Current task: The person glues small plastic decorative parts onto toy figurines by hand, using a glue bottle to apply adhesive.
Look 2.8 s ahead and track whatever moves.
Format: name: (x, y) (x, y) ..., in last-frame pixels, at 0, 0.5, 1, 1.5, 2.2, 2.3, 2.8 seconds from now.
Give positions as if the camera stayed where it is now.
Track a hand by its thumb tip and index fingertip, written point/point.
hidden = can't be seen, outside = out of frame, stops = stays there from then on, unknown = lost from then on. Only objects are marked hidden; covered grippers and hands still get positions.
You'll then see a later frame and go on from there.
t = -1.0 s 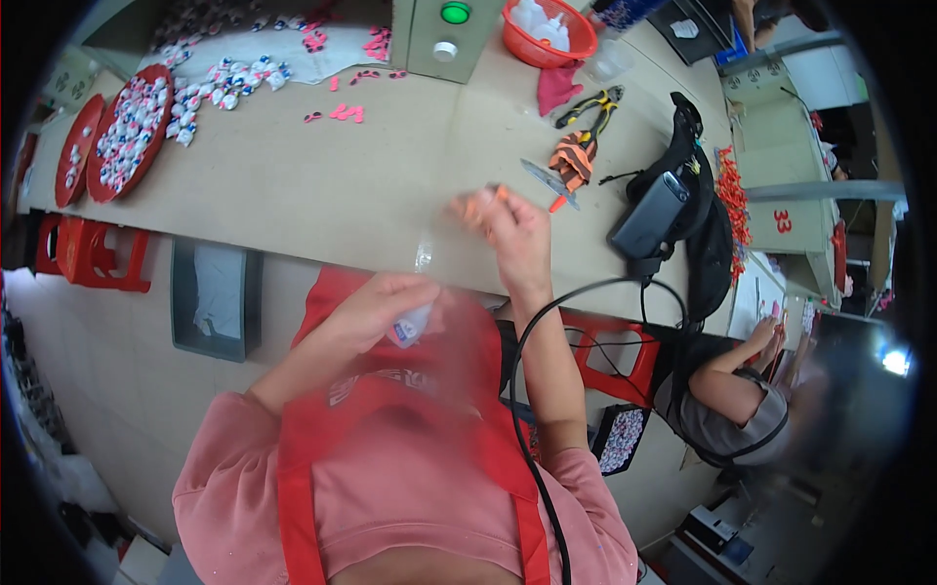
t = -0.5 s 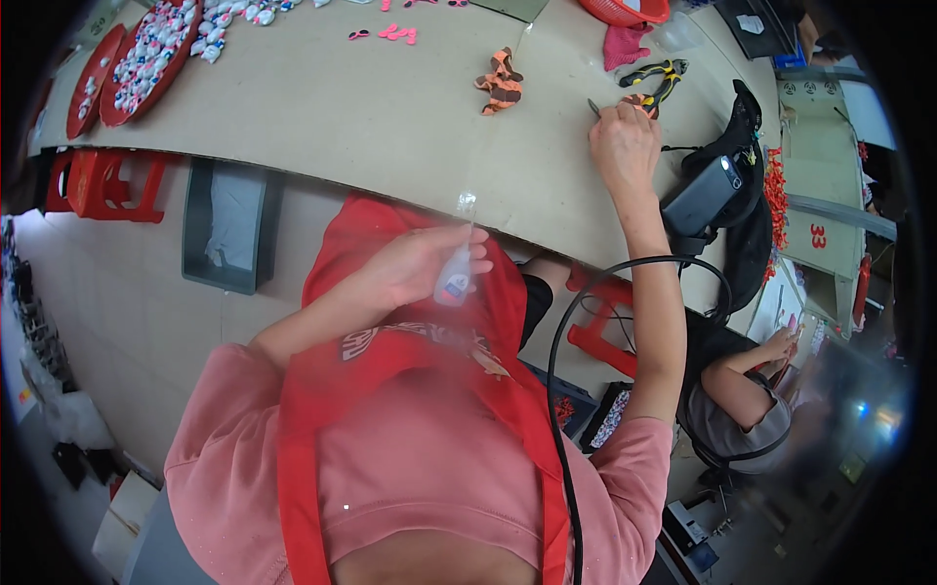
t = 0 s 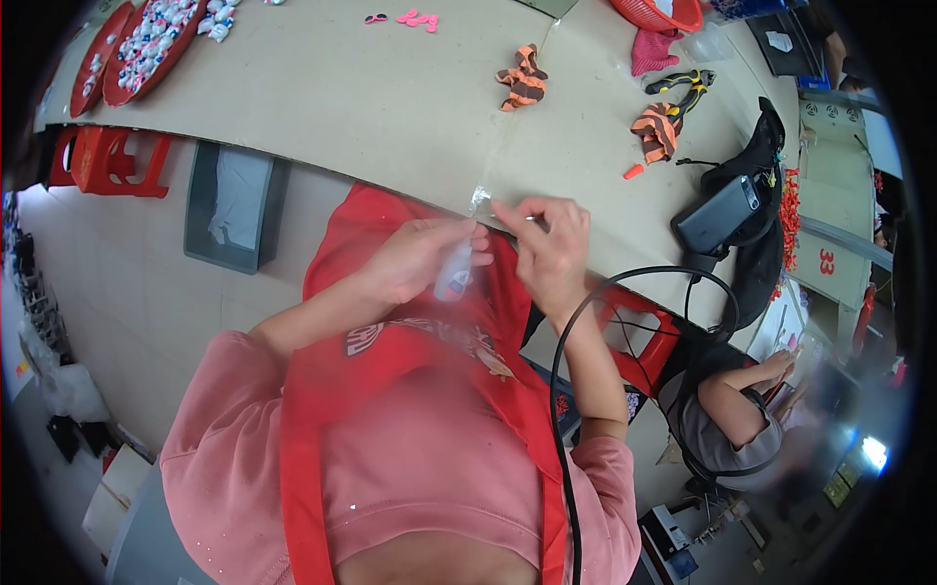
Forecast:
right hand: (523, 228)/(511, 208) (503, 238)/(495, 214) (508, 223)/(504, 210) (508, 231)/(501, 219) (505, 241)/(496, 226) (509, 233)/(501, 216) (503, 240)/(497, 227)

